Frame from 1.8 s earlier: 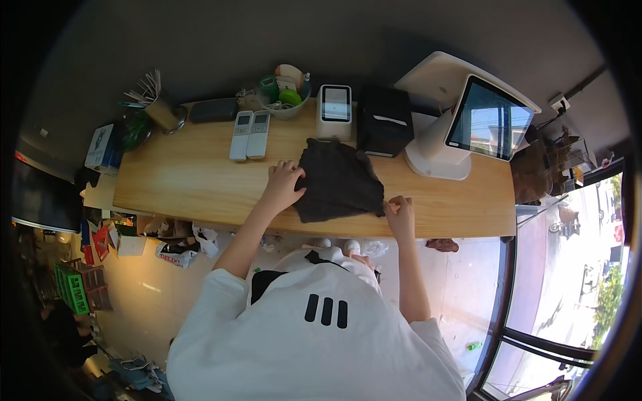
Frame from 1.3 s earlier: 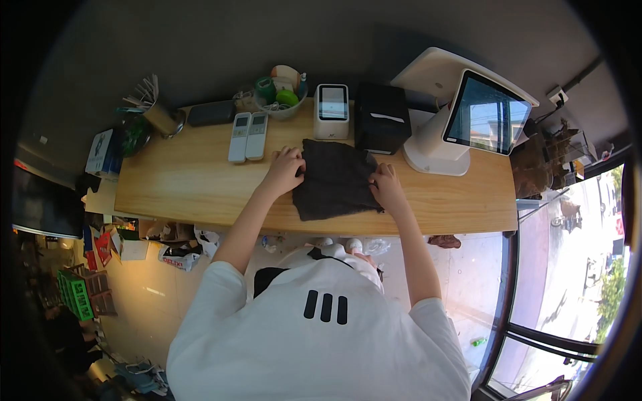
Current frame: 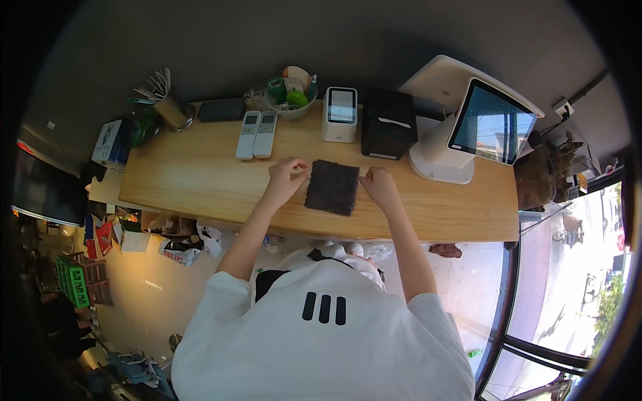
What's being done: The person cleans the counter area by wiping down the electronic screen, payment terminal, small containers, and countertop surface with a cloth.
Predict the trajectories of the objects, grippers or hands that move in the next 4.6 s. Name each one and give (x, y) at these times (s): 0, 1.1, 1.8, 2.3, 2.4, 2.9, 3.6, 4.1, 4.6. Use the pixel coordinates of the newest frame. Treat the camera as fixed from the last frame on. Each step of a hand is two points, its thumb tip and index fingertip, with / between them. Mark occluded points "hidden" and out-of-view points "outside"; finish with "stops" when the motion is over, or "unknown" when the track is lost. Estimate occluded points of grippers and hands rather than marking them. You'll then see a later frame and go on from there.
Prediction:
dark gray cleaning cloth: (333, 186) (400, 209) (422, 219) (289, 179) (280, 158) (445, 221) (503, 241) (505, 221) (533, 166)
left hand: (307, 171)/(304, 166) (387, 211)/(391, 198) (406, 223)/(409, 205) (292, 191)/(278, 186) (288, 172)/(277, 166) (431, 221)/(432, 208) (495, 236)/(500, 229) (505, 221)/(504, 213) (525, 188)/(525, 177)
right hand: (359, 179)/(366, 177) (406, 212)/(409, 201) (458, 221)/(459, 214) (466, 243)/(464, 239) (466, 244)/(463, 241) (480, 253)/(478, 250) (504, 247)/(507, 242) (512, 218)/(510, 206) (531, 167)/(541, 159)

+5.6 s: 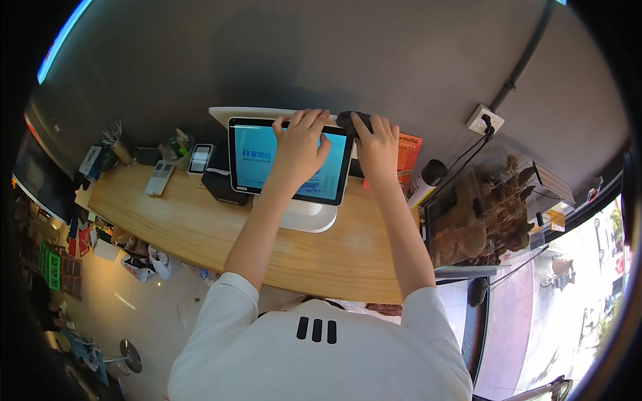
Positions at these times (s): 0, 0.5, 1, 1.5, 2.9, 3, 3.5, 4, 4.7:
dark gray cleaning cloth: (353, 121) (364, 137) (360, 157) (361, 152) (353, 161) (355, 166) (360, 167) (370, 168) (392, 230)
right hand: (360, 134)/(354, 116) (368, 148)/(366, 131) (368, 163)/(364, 145) (368, 161)/(367, 145) (361, 168)/(356, 156) (362, 173)/(356, 163) (367, 174)/(363, 163) (375, 176)/(368, 163) (402, 226)/(401, 225)

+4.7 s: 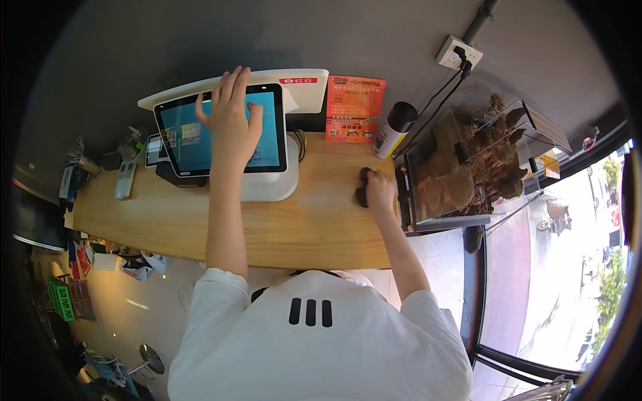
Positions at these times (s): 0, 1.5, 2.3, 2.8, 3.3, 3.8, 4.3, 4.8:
dark gray cleaning cloth: (363, 186) (383, 223) (250, 256) (189, 246) (116, 246) (97, 247) (77, 263) (70, 252)
left hand: (247, 103)/(247, 72) (231, 280)/(231, 271) (156, 357)/(151, 351) (140, 316)/(137, 310) (107, 284)/(107, 280) (91, 271)/(91, 267) (68, 273)/(68, 269) (70, 259)/(67, 251)
right hand: (374, 181)/(373, 180) (384, 231)/(387, 221) (247, 258)/(246, 248) (190, 250)/(190, 243) (116, 242)/(113, 235) (97, 245)/(94, 239) (77, 260)/(76, 256) (70, 250)/(71, 244)

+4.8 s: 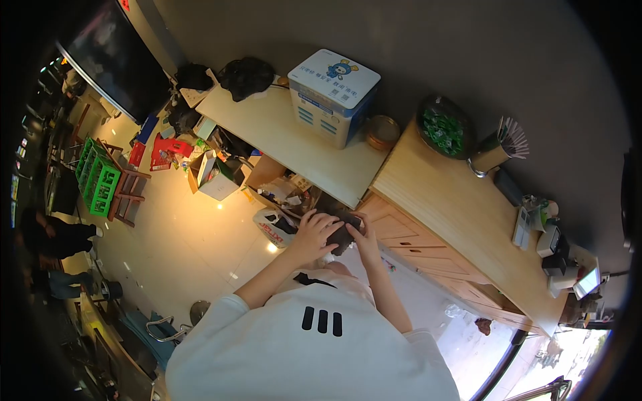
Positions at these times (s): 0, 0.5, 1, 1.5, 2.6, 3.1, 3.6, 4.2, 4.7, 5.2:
dark gray cleaning cloth: (342, 230) (262, 188) (254, 182) (287, 138) (259, 132) (272, 129) (271, 129) (266, 119) stops
left hand: (335, 243)/(340, 225) (259, 202)/(257, 186) (252, 187)/(255, 176) (224, 153)/(228, 143) (212, 130)/(215, 128) (199, 130)/(202, 128) (191, 148)/(194, 147) (211, 107)/(213, 104) (282, 82)/(281, 75) (281, 77)/(284, 72)
right hand: (346, 226)/(350, 214) (257, 194)/(271, 176) (251, 192)/(259, 174) (284, 138)/(295, 138) (258, 132)/(266, 132) (265, 143)/(274, 131) (262, 138)/(274, 129) (262, 125)/(270, 120) (259, 123)/(263, 120) (259, 123)/(265, 118)

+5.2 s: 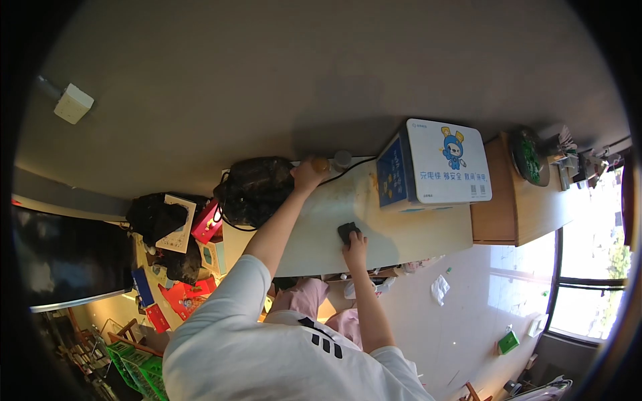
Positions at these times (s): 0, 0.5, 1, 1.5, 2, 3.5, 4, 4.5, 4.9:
dark gray cleaning cloth: (348, 233) (352, 237) (339, 229) (319, 234) (316, 236) (323, 249) (341, 252) (331, 257) (374, 267)
small jar with yellow lid: (320, 165) (305, 212) (291, 225) (286, 228) (294, 229) (304, 260) (301, 257) (315, 266) (320, 260)
left hand: (328, 171)/(318, 159) (300, 218)/(300, 201) (301, 237)/(287, 214) (293, 235)/(278, 221) (297, 227)/(281, 231) (301, 268)/(309, 253) (305, 267)/(303, 245) (319, 268)/(316, 239) (324, 267)/(313, 235)
right hand: (348, 245)/(350, 236) (356, 244)/(361, 231) (342, 236)/(340, 223) (326, 244)/(323, 229) (318, 251)/(315, 235) (333, 263)/(326, 250) (344, 257)/(340, 244) (333, 274)/(328, 260) (373, 276)/(374, 263)

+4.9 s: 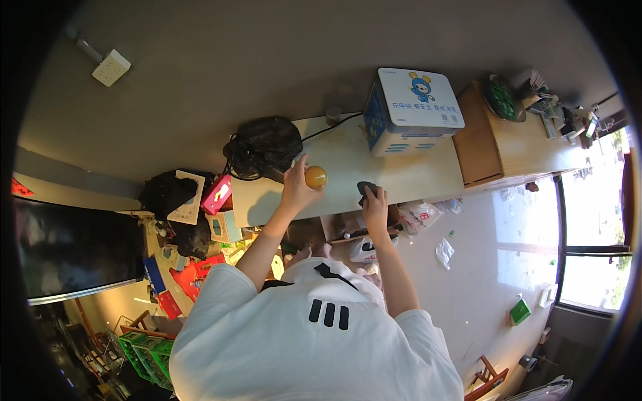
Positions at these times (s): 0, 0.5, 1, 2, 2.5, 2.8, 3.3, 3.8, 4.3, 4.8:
dark gray cleaning cloth: (366, 191) (416, 230) (464, 247) (529, 199) (543, 174) (548, 155) (545, 147) (543, 147) (529, 179) (476, 246)
small jar with yellow lid: (315, 177) (371, 216) (441, 249) (535, 188) (543, 148) (534, 128) (526, 115) stops
left hand: (320, 188)/(308, 154) (379, 225)/(363, 199) (443, 257)/(443, 235) (536, 195)/(539, 173) (544, 154)/(545, 143) (535, 134)/(535, 126) (527, 120)/(527, 111) (534, 149)/(537, 138) (511, 198)/(510, 193) (461, 276)/(458, 273)
right hand: (366, 200)/(366, 187) (416, 236)/(415, 225) (462, 253)/(463, 243) (530, 204)/(531, 195) (545, 178)/(546, 169) (549, 158)/(549, 150) (547, 150)/(546, 142) (544, 151)/(544, 143) (531, 181)/(531, 174) (479, 247)/(476, 239)

